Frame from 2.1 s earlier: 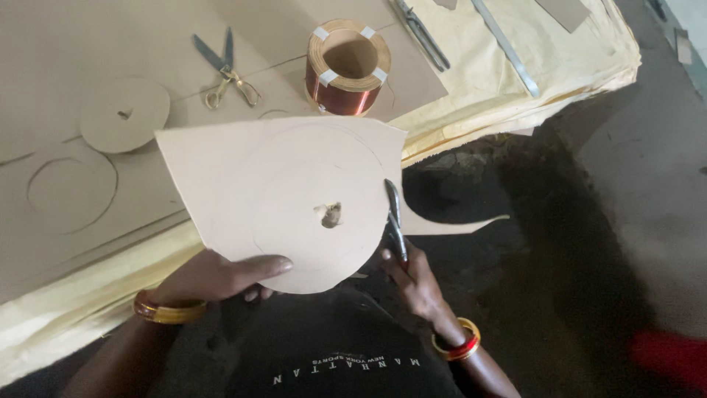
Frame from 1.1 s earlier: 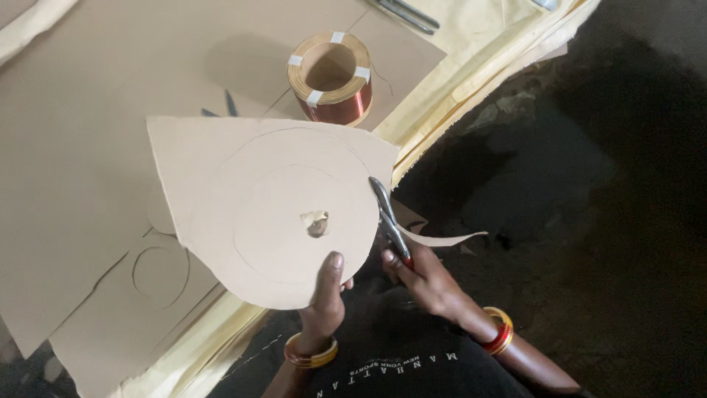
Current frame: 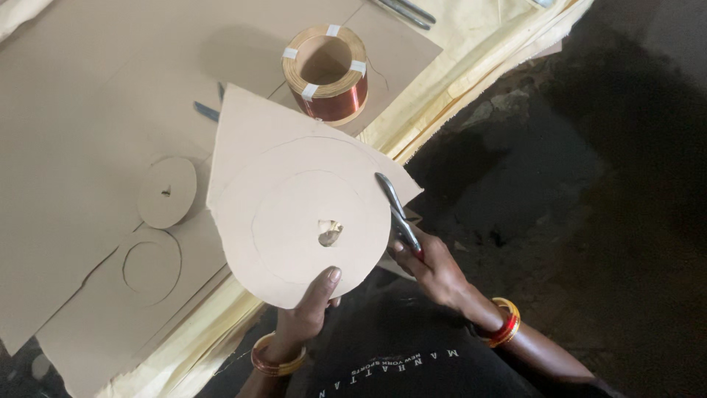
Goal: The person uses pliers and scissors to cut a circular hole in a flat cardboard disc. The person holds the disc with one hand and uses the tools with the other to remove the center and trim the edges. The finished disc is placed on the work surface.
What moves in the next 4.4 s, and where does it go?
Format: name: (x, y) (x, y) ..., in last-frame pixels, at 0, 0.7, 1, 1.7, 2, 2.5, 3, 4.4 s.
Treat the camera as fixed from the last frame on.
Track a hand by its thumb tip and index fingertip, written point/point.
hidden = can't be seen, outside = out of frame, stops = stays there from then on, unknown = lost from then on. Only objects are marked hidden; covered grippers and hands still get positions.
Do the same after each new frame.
cardboard disc with rough hole: (300, 210) (308, 217) (315, 220) (317, 226) (317, 224) (314, 205) (298, 191) (310, 222)
red-handled metal snips: (400, 217) (401, 212) (402, 208) (401, 207) (403, 204) (402, 199) (386, 211) (388, 216)
left hand: (336, 279)/(343, 279) (325, 280)/(330, 290) (327, 283)/(331, 293) (320, 288)/(322, 286) (316, 288)/(315, 286) (284, 262)/(288, 258) (348, 247)/(348, 236) (337, 273)/(342, 263)
right hand: (396, 247)/(399, 253) (407, 241)/(402, 234) (404, 237)/(402, 237) (406, 238)/(407, 230) (414, 233)/(415, 227) (411, 235)/(396, 216) (376, 242)/(379, 253) (384, 248)/(388, 262)

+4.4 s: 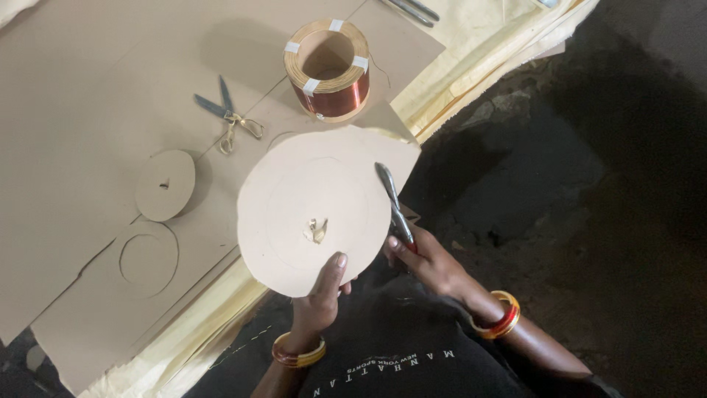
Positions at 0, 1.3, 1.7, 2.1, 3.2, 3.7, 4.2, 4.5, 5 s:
cardboard disc with rough hole: (316, 210) (318, 214) (324, 220) (330, 226) (273, 256) (318, 281) (295, 295) (263, 327) (239, 343)
red-handled metal snips: (395, 207) (407, 203) (409, 203) (414, 206) (474, 210) (396, 236) hidden hidden hidden
left hand: (342, 262)/(347, 252) (334, 272)/(342, 269) (332, 270)/(340, 280) (334, 276)/(340, 287) (290, 307)/(279, 291) (312, 320)/(303, 295) (280, 334)/(278, 310) (247, 367)/(251, 336) (215, 384)/(220, 344)
right hand: (390, 239)/(394, 252) (408, 230)/(409, 233) (415, 231)/(418, 240) (424, 236)/(416, 219) (472, 228)/(453, 229) (402, 268)/(404, 288) (373, 274)/(360, 257) (383, 265)/(366, 244) (389, 232)/(380, 226)

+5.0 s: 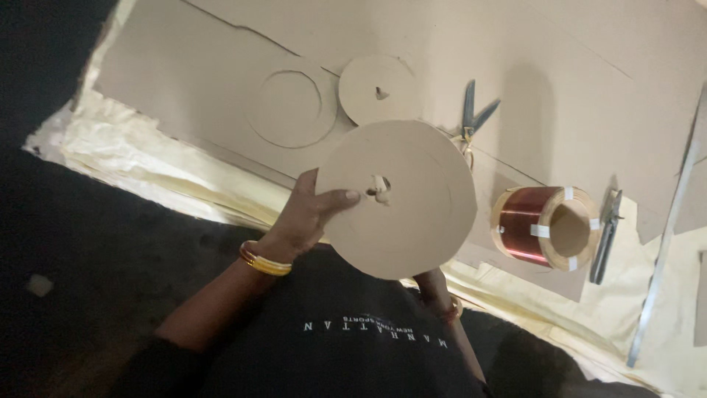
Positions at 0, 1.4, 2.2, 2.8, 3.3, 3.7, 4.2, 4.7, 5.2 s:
cardboard disc with rough hole: (398, 199) (388, 180) (416, 196) (421, 190) (446, 202) (458, 213) (464, 201) (450, 201) (367, 90)
red-handled metal snips: hidden (382, 166) (396, 178) (398, 174) (411, 185) (419, 201) (414, 195) (409, 200) (413, 212)
left hand: (356, 191)/(360, 173) (355, 171)/(353, 151) (366, 171)/(356, 174) (375, 183)/(367, 192) (411, 154)/(394, 157) (414, 167)/(396, 177) (413, 176)/(400, 186) (392, 177)/(385, 186) (308, 126)/(301, 127)
right hand: (408, 261)/(407, 251) (376, 227)/(372, 232) (378, 251)/(376, 240) (379, 245)/(367, 249) (387, 247)/(373, 257) (380, 247)/(363, 246) (372, 253)/(362, 247) (376, 257)/(367, 255) (402, 238)/(401, 234)

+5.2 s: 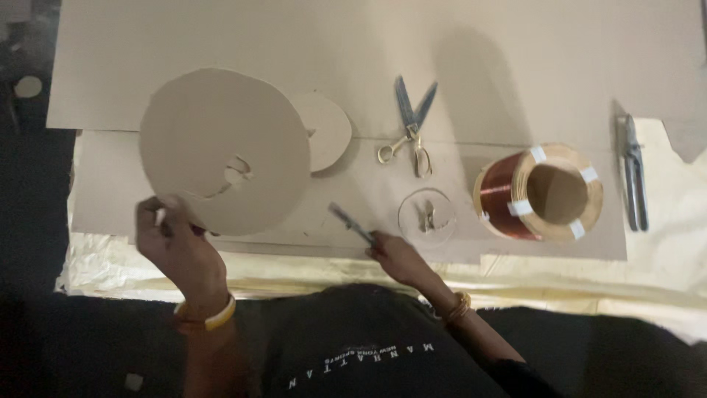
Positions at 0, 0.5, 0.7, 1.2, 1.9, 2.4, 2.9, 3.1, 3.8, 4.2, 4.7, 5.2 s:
cardboard disc with rough hole: (224, 150) (311, 161) (310, 157) (304, 147) (320, 177) (318, 178) (329, 177) (334, 175) (319, 197) (325, 200) (315, 197) (354, 191)
red-handled metal snips: (356, 227) (393, 192) (393, 192) hidden hidden hidden hidden hidden hidden hidden hidden hidden
gold-handled scissors: (411, 130) (411, 112) (412, 83) (415, 219) (449, 246) (444, 249) (437, 255) (413, 252) (429, 262) (452, 270) (433, 277) (353, 198)
left hand: (174, 198)/(179, 199) (255, 192)/(260, 188) (257, 188)/(262, 184) (245, 176)/(256, 173) (246, 174)/(261, 178) (247, 176)/(261, 176) (258, 176)/(267, 176) (269, 179)/(276, 178) (261, 182)/(274, 182) (259, 182)/(273, 184) (258, 184)/(274, 183) (292, 186)/(295, 187)
right hand: (371, 253)/(375, 249) (400, 147)/(410, 147) (409, 154)/(424, 154) (421, 242)/(414, 254) (432, 246)/(431, 241) (425, 260)/(420, 238) (419, 264)/(421, 256) (400, 267)/(399, 254) (414, 279)/(404, 253) (433, 263)/(427, 252) (416, 269)/(407, 258) (376, 264)/(385, 267)

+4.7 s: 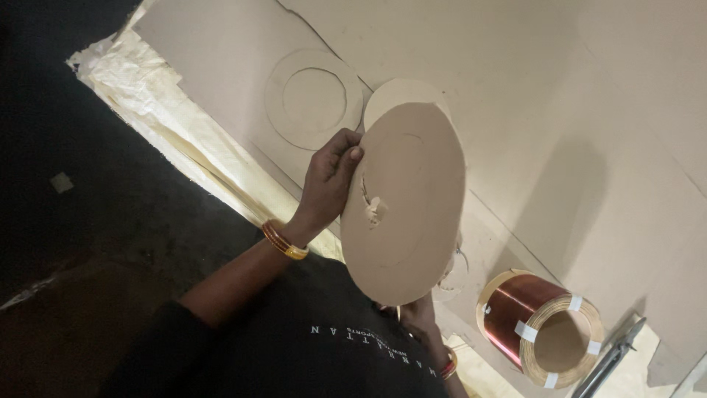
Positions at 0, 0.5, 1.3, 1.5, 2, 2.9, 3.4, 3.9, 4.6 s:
cardboard disc with rough hole: (403, 203) (450, 230) (471, 232) (471, 231) (496, 243) (513, 273) (527, 274) (521, 299) (511, 275)
gold-handled scissors: (399, 313) (407, 213) (424, 216) (424, 213) (438, 213) (431, 233) (448, 230) (412, 242) (418, 233)
left hand: (360, 148)/(369, 155) (393, 178)/(388, 177) (406, 193)/(407, 188) (407, 196)/(406, 193) (430, 189)/(426, 190) (458, 205)/(455, 200) (468, 193)/(463, 184) (471, 218)/(465, 209) (448, 211)/(445, 202)
right hand: (389, 296)/(389, 283) (392, 291)/(391, 293) (377, 244)/(371, 239) (379, 241)/(372, 237) (384, 234)/(376, 231) (368, 250)/(380, 230) (384, 264)/(374, 232) (355, 255)/(354, 243) (357, 249)/(355, 231)

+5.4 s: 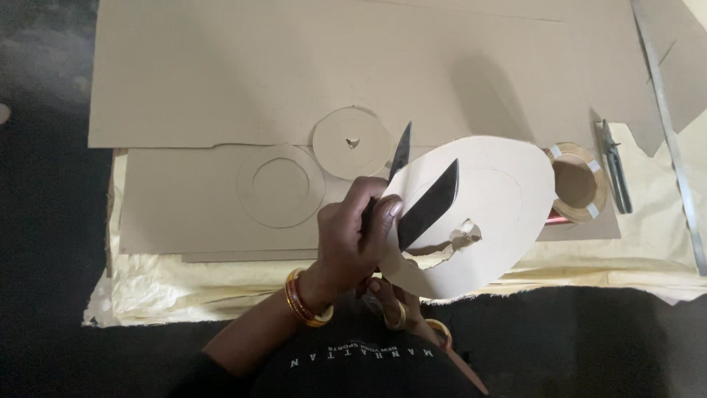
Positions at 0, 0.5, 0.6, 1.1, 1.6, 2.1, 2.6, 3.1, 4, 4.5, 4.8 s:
cardboard disc with rough hole: (468, 216) (459, 205) (454, 199) (465, 212) (458, 212) (440, 199) (456, 218) (462, 219) (465, 216) (451, 203) (447, 201)
gold-handled scissors: (407, 231) (402, 220) (399, 215) (405, 228) (404, 228) (389, 216) (403, 228) (408, 232) (407, 233) (402, 222) (397, 215)
left hand: (393, 195)/(387, 194) (387, 199)/(383, 196) (385, 194)/(381, 194) (396, 192)/(390, 197) (389, 198)/(385, 202) (379, 171)/(372, 180) (390, 194)/(385, 197) (390, 204)/(386, 205) (393, 196)/(389, 199) (381, 196)/(378, 199) (376, 194)/(375, 198)
right hand: (375, 281)/(366, 268) (369, 268)/(365, 258) (370, 263)/(363, 256) (375, 277)/(367, 267) (373, 274)/(368, 273) (375, 283)/(368, 283) (366, 279)/(358, 280) (376, 284)/(370, 291) (385, 278)/(367, 273) (372, 281)/(370, 262) (365, 267)/(357, 252)

